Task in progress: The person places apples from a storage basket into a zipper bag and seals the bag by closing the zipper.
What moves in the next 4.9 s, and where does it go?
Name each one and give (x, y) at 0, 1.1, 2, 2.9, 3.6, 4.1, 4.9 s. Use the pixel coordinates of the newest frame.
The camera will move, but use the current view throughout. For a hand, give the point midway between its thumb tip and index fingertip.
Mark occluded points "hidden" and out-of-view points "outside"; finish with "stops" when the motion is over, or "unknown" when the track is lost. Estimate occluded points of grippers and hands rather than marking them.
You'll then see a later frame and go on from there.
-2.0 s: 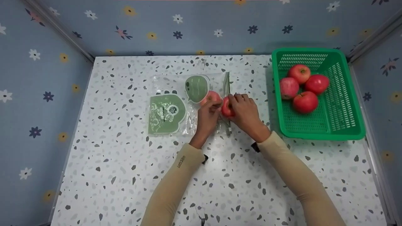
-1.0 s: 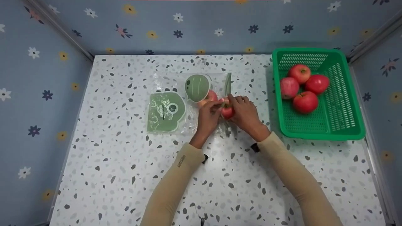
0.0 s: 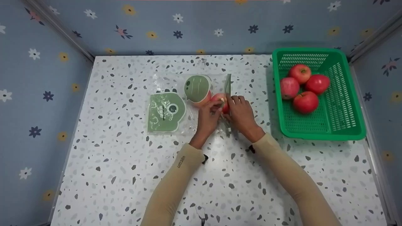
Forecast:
right hand: (221, 101) (228, 99) (258, 92) (293, 93) (302, 97) (305, 101) (307, 105)

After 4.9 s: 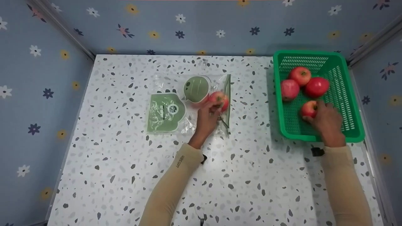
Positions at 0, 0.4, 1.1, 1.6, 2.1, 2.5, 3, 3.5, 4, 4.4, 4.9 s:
red apple with yellow patch: (311, 110) (310, 110) (308, 105) (306, 101) (303, 97) (297, 93) (288, 90) (274, 92) (260, 98) (250, 102) (244, 106)
right hand: (306, 107) (305, 108) (303, 102) (302, 99) (297, 95) (292, 92) (282, 89) (268, 91) (254, 97) (245, 102) (238, 104)

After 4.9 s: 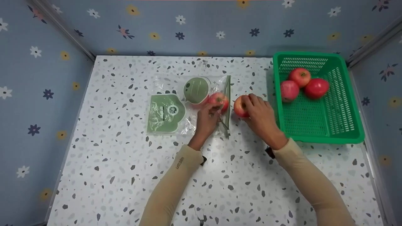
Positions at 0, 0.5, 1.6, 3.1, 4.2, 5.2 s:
red-yellow apple: (199, 99) (199, 99) (199, 99) (190, 95) (187, 94) (182, 91)
red apple: (219, 102) (219, 102) (219, 102) (210, 99) (208, 99) (202, 98)
red apple with yellow patch: (244, 107) (240, 107) (235, 108) (230, 108) (228, 108) (220, 103)
right hand: (238, 105) (234, 106) (229, 106) (223, 105) (226, 106) (221, 101)

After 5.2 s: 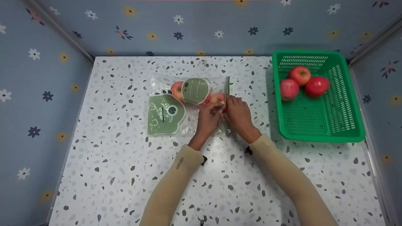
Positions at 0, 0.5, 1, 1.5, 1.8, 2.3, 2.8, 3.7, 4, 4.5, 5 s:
right hand: (221, 101) (220, 98) (225, 100) (242, 95) (255, 91) (274, 87) (293, 83) (294, 81) (293, 79) (288, 82) (285, 84)

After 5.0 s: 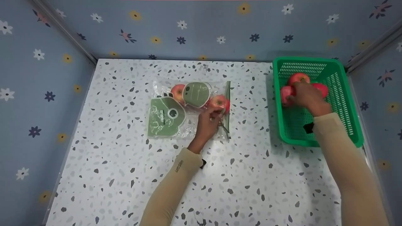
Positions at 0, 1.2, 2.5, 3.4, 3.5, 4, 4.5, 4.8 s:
pinkish red apple: (288, 95) (289, 104) (299, 93) (273, 95) (269, 97) (254, 105) (243, 114) (237, 117)
right hand: (285, 90) (283, 102) (295, 91) (270, 93) (266, 94) (251, 102) (240, 112) (234, 114)

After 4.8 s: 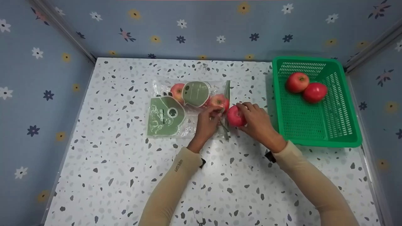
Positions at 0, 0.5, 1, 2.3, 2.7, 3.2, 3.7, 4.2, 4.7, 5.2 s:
pinkish red apple: (237, 116) (233, 116) (231, 117) (230, 116) (226, 116) (226, 116) (222, 116) (218, 114) stops
right hand: (233, 114) (229, 114) (225, 113) (227, 113) (222, 112) (223, 113) (218, 113) (218, 112) (219, 112) (238, 106)

